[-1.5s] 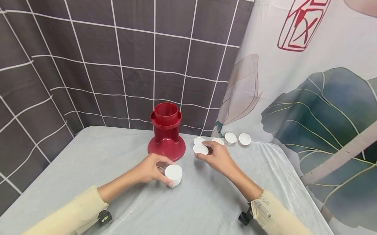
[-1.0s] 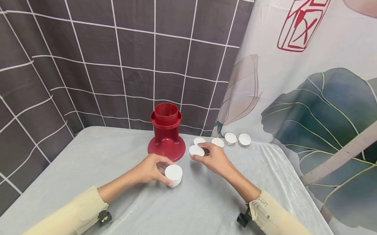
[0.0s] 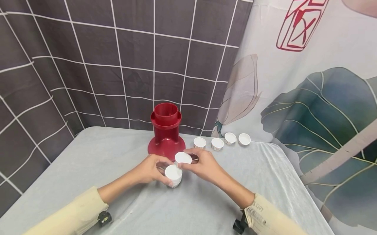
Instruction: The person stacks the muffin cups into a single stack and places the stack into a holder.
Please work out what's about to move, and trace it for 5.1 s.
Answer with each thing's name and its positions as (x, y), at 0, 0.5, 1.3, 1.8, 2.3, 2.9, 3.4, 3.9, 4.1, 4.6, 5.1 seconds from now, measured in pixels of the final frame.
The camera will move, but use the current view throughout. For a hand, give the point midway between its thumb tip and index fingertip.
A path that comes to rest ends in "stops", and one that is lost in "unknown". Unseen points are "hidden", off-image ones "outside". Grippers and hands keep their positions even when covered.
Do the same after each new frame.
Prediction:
white paper muffin cup: (183, 159) (178, 163) (173, 171) stops
right hand: (183, 160) (176, 165) (173, 171) (174, 172) (174, 174) (174, 173) (174, 172) (177, 171) (180, 172) (188, 167) (202, 156)

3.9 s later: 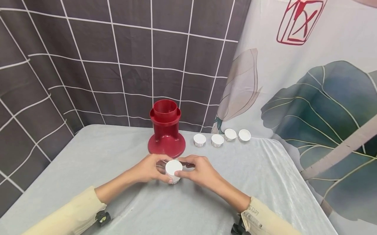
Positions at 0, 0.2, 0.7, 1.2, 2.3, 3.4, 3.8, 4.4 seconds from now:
right hand: (177, 168) (179, 169) (188, 164) (202, 153) (221, 141) (218, 142) (220, 140) (220, 139)

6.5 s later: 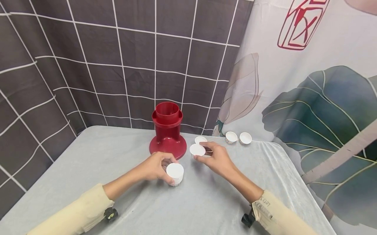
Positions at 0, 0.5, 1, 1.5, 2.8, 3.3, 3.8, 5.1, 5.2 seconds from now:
white paper muffin cup: (197, 151) (190, 155) (182, 160) (176, 165) (175, 170) stops
right hand: (199, 151) (192, 156) (183, 161) (178, 167) (176, 172) (176, 173) (177, 172) (201, 152) (203, 151)

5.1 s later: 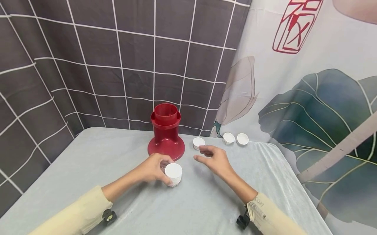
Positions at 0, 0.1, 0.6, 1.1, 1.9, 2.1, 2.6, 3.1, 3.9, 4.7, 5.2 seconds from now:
white paper muffin cup: (199, 143) (199, 143) (199, 143) (199, 144) (199, 143) (199, 143) (199, 144) (200, 145) (198, 148) (190, 153) (182, 160)
right hand: (199, 153) (201, 152) (208, 146) (204, 145) (201, 142) (200, 142) (200, 143) (202, 144) (200, 147) (191, 152) (183, 161)

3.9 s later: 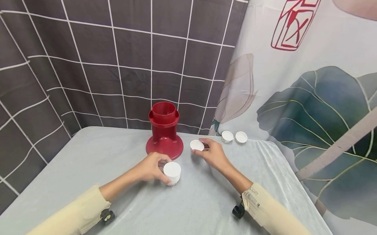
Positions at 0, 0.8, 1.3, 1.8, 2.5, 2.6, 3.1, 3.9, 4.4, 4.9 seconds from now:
white paper muffin cup: (197, 146) (188, 152) (180, 159) (177, 163) (174, 165) (174, 166) (172, 170) stops
right hand: (199, 146) (189, 151) (181, 160) (177, 163) (174, 166) (174, 167) (173, 171) (174, 173) (174, 170) (189, 158)

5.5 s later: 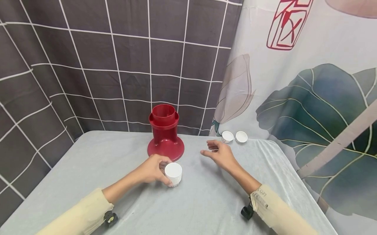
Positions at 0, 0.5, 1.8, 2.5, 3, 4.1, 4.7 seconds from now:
white paper muffin cup: (227, 137) (227, 137) (227, 136) (226, 137) (226, 137) (212, 141) (195, 144)
right hand: (207, 147) (218, 142) (230, 137) (231, 137) (229, 137) (215, 140) (198, 145)

